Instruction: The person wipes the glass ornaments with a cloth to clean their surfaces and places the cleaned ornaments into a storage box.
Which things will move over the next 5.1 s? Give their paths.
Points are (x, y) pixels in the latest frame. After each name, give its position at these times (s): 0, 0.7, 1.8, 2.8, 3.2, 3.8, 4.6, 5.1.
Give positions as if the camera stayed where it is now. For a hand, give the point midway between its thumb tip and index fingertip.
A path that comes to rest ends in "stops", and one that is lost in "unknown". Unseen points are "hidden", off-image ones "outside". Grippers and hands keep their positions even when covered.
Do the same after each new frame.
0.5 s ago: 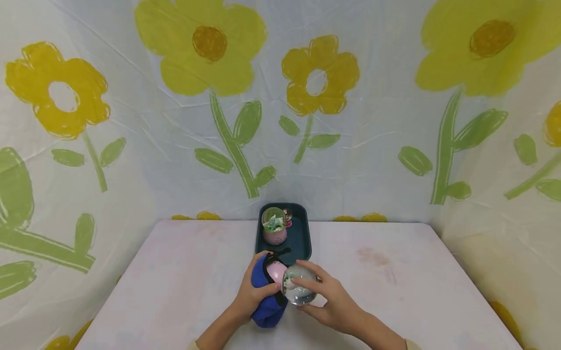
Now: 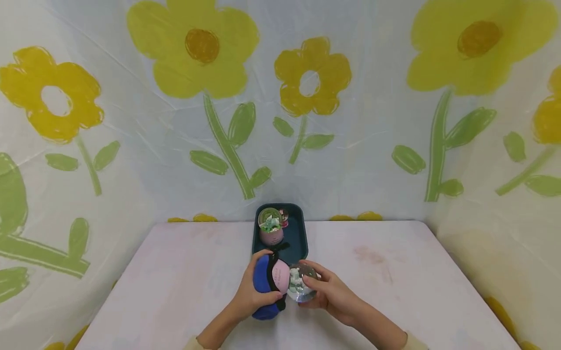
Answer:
snow globe with pink base: (295, 281) (290, 287) (292, 282) (293, 267) (296, 245) (290, 232) (289, 236) (288, 238)
blue cloth with black trim: (266, 287) (263, 301) (265, 296) (262, 285) (254, 280) (238, 282) stops
left hand: (286, 272) (281, 271) (285, 269) (283, 265) (267, 261) (252, 263) (252, 264) (253, 267)
right hand: (309, 271) (300, 284) (302, 286) (306, 255) (307, 234) (297, 221) (294, 226) (293, 228)

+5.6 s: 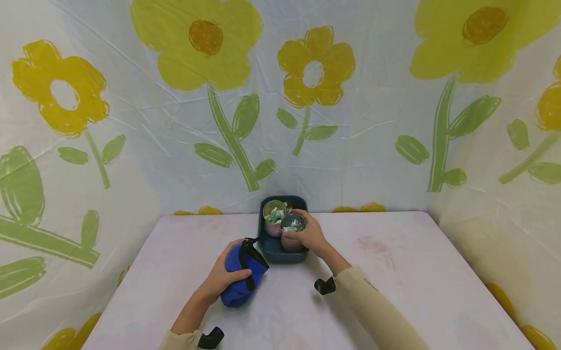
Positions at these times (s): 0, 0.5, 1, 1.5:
blue cloth with black trim: (243, 273) (226, 254) (204, 244) (211, 238)
left hand: (256, 254) (238, 235) (221, 225) (224, 224)
right hand: (297, 223) (298, 222) (326, 216) (367, 217)

